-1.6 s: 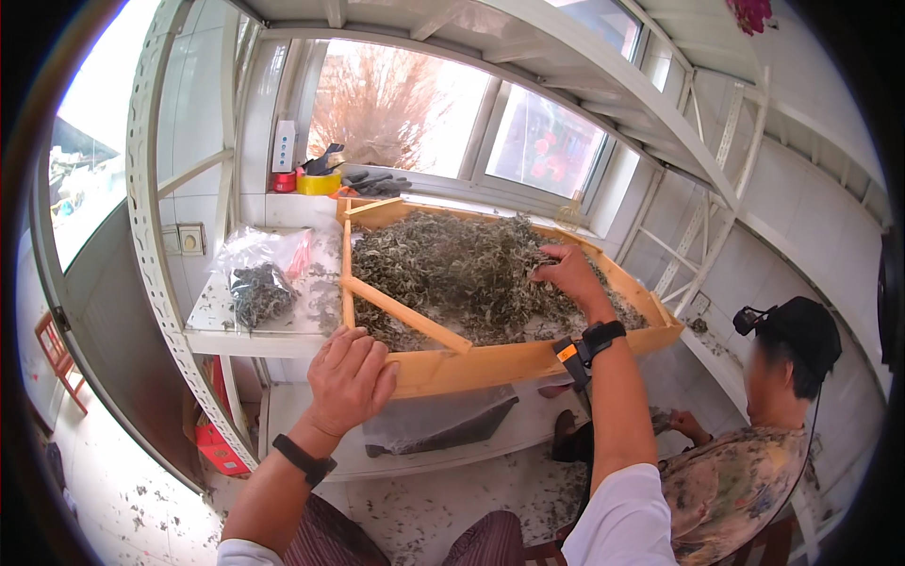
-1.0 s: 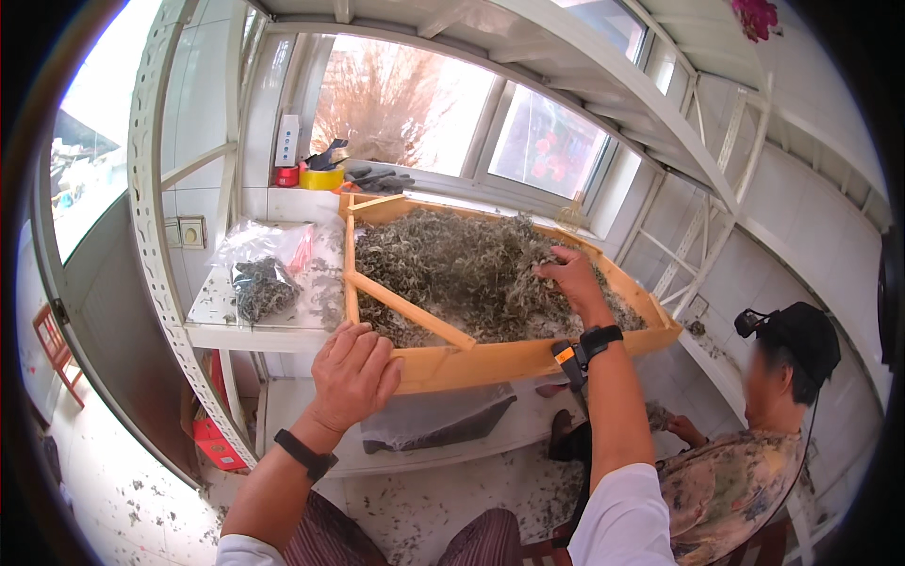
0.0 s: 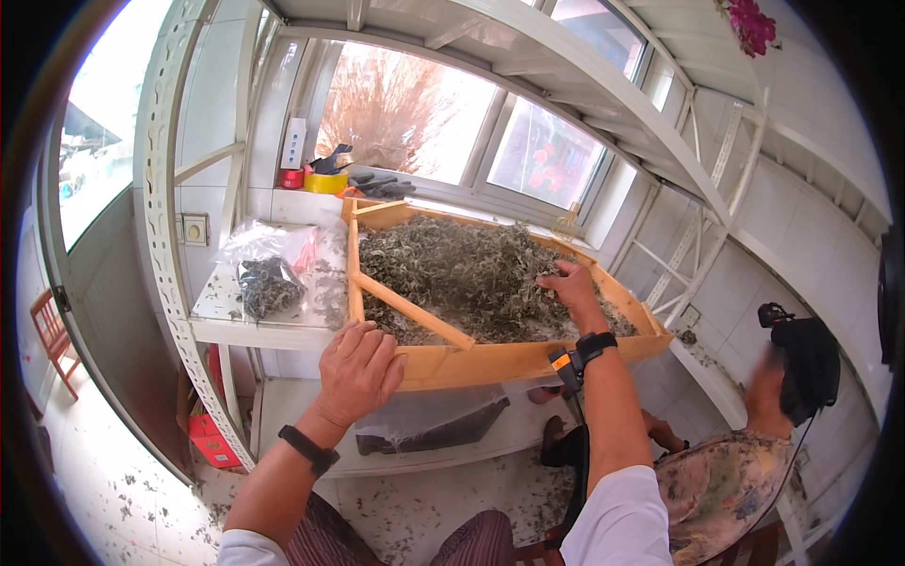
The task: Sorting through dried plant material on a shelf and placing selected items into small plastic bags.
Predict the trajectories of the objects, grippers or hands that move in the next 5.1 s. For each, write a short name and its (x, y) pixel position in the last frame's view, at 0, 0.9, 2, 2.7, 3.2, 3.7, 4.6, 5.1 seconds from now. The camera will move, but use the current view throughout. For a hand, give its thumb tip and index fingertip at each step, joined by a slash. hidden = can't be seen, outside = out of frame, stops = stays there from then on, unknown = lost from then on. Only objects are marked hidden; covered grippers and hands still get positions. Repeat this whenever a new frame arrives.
clump of dried gray-green leaves: (537, 284) (528, 361) (391, 473) (405, 488) (413, 486) (429, 498) (461, 528) (409, 513)
left hand: (400, 354)/(393, 340) (411, 433)/(438, 406) (370, 454)/(385, 454) (388, 460)/(413, 463) (429, 494)/(431, 482) (402, 476)/(433, 474) (468, 525)/(462, 501) (387, 488)/(389, 463)
right hand: (537, 279)/(552, 261) (542, 356)/(545, 336) (395, 491)/(394, 451) (414, 495)/(430, 451) (428, 491)/(413, 472) (443, 493)/(430, 471) (482, 497)/(438, 473) (440, 489)/(413, 485)

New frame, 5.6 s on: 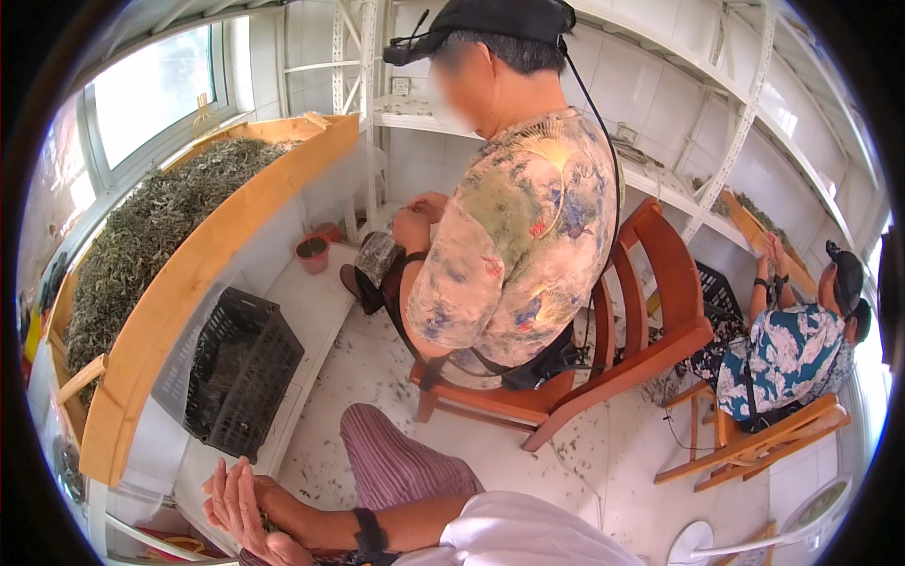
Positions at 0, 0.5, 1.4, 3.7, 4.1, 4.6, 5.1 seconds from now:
clump of dried gray-green leaves: (269, 525) (265, 500) hidden hidden (450, 433) (437, 427) (433, 427)
left hand: (254, 489)/(239, 468) (256, 496)/(239, 478) (329, 386)/(320, 394) (120, 272)/(119, 262) (114, 276)/(117, 274) (157, 304)/(162, 293) (141, 285)/(144, 272)
right hand: (253, 506)/(218, 496) (248, 447)/(231, 481) (326, 370)/(302, 393) (411, 384)/(411, 411) (447, 376)/(450, 420) (434, 372)/(435, 409) (427, 373)/(430, 413)

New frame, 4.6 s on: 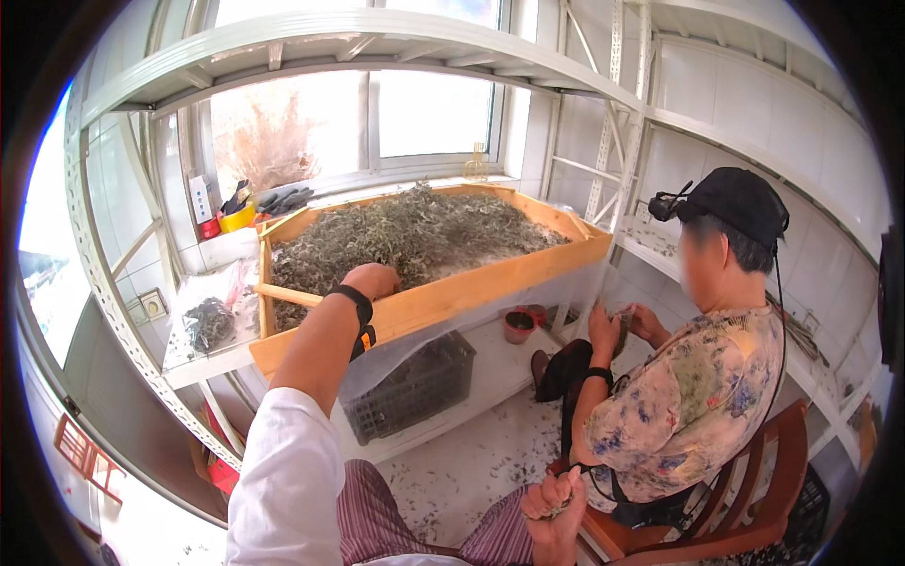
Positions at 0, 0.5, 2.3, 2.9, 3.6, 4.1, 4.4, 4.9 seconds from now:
clump of dried gray-green leaves: (556, 509) (554, 507) (527, 452) (550, 425) hidden hidden hidden hidden
left hand: (387, 291)/(393, 285) (384, 271)/(392, 263) (555, 432)/(544, 432) (576, 415)/(569, 408) (577, 475)/(600, 451) (593, 514)/(600, 488) (572, 497)/(570, 463) (561, 500)/(568, 477)
right hand: (581, 470)/(565, 496) (577, 468)/(560, 497) (549, 423)/(530, 424) (552, 405)/(538, 394) (591, 453)/(578, 418) (624, 480)/(579, 451) (603, 478)/(564, 454) (590, 483)/(549, 470)

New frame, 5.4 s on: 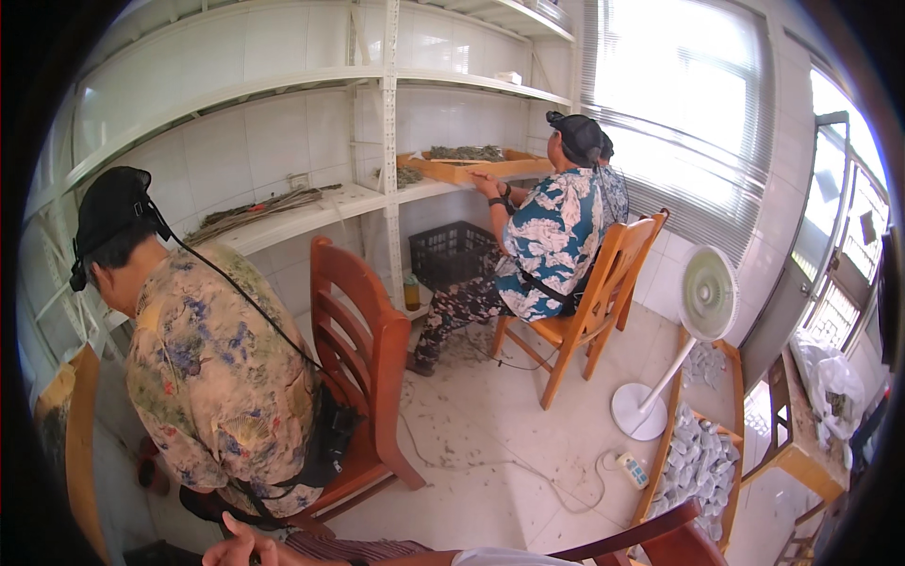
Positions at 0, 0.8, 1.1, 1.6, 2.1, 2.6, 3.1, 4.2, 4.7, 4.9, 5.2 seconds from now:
left hand: (265, 557)/(241, 539) (219, 545)/(160, 500) (204, 549)/(152, 515) outside/(200, 527) outside/(220, 556) outside/(211, 543) outside outside outside outside outside/(191, 560)
right hand: (228, 544)/(214, 564) (216, 527)/(210, 543) (205, 531)/(222, 559) outside outside/(206, 563) (236, 546)/(195, 544) (239, 509)/(189, 535) (214, 546)/outside (216, 562)/outside outside outside

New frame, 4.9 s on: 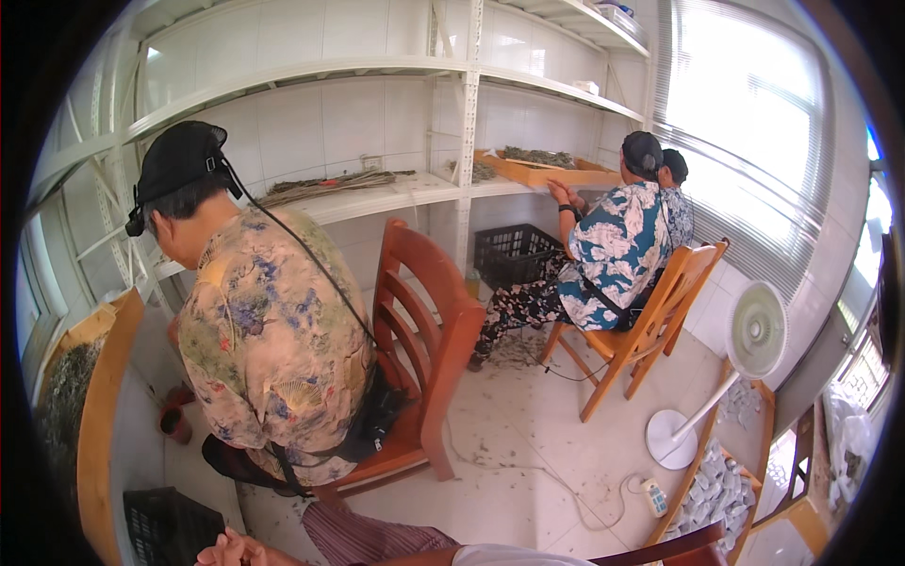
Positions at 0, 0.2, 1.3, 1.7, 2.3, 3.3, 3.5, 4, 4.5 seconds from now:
clump of dried gray-green leaves: hidden hidden hidden hidden (266, 542) (253, 560) outside (242, 561) outside
left hand: outside (243, 541)/(207, 515) (243, 537)/(186, 487) outside/(234, 502) (266, 563)/(219, 523) outside/(218, 551) outside unknown
right hand: (224, 535)/(202, 562) outside (215, 510)/(229, 543) (220, 517)/(239, 551) (229, 484)/(252, 521) (217, 523)/(235, 554) (199, 541)/outside (204, 532)/(223, 557) (223, 551)/outside

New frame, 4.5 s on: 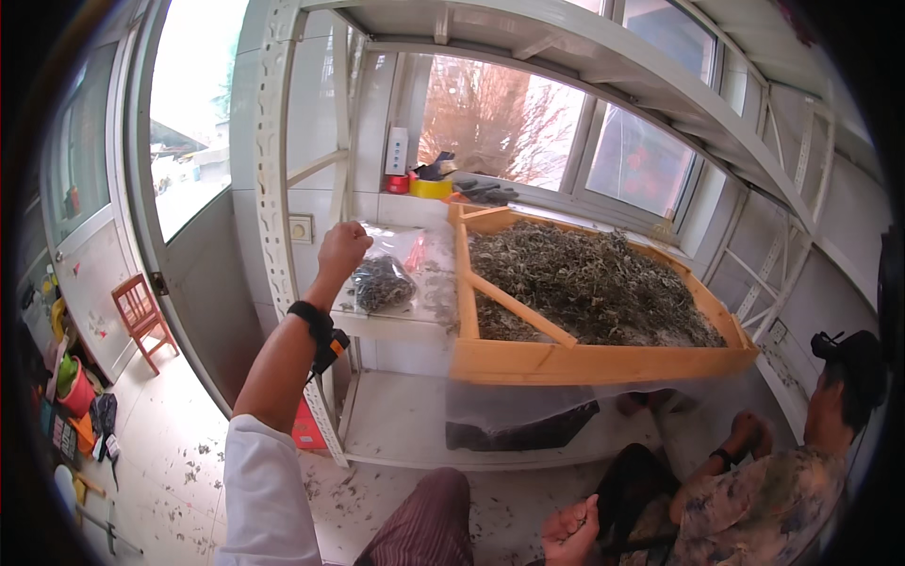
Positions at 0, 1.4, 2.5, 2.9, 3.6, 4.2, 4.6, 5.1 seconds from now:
clump of dried gray-green leaves: (574, 529) (551, 517) (555, 534) (539, 520) (499, 526) (484, 531) (476, 538) (471, 532)
clear zip bag of dried leaves: (382, 279) (386, 280) (392, 405) (480, 503) (480, 531) (467, 535) stops
left hand: (369, 241)/(365, 241) (361, 230)/(364, 235) (383, 367)/(396, 366) (457, 502)/(468, 501) (466, 533)/(483, 529) (447, 535)/(459, 531) (445, 542)/(456, 538) (437, 538)/(447, 533)
right hand: (597, 494)/(581, 517) (576, 510)/(558, 500) (576, 523)/(558, 517) (554, 513)/(541, 498) (497, 540)/(501, 514) (503, 539)/(489, 518) (491, 550)/(470, 535) (503, 547)/(503, 534)

